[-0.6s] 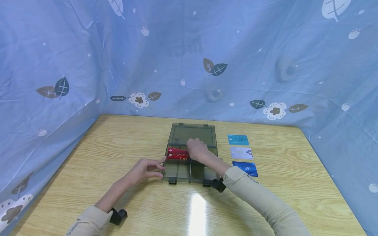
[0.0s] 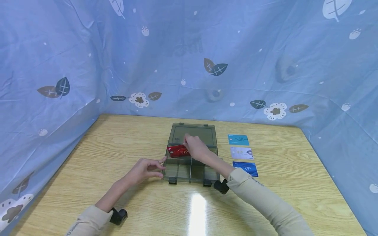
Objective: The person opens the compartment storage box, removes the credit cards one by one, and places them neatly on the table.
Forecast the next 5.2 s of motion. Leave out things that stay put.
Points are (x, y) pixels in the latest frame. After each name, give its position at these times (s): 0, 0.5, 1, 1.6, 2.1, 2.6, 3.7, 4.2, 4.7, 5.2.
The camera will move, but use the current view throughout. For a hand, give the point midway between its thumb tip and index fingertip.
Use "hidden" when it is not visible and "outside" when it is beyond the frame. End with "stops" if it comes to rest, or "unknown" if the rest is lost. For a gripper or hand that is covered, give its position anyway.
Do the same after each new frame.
red VIP card: (179, 151) (179, 153) (183, 152) (189, 152) (196, 154) (206, 160) (226, 174) (235, 182) (241, 187) (247, 191)
right hand: (185, 146) (180, 152) (185, 151) (196, 151) (205, 153) (214, 160) (235, 175) (244, 182) (252, 188) (258, 192)

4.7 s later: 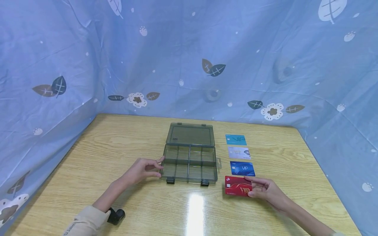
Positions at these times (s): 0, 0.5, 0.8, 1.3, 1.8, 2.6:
red VIP card: (239, 186) (244, 190) (248, 191) (252, 190) (250, 189) (248, 188)
right hand: (249, 187) (255, 191) (259, 193) (263, 191) (259, 189) (255, 190)

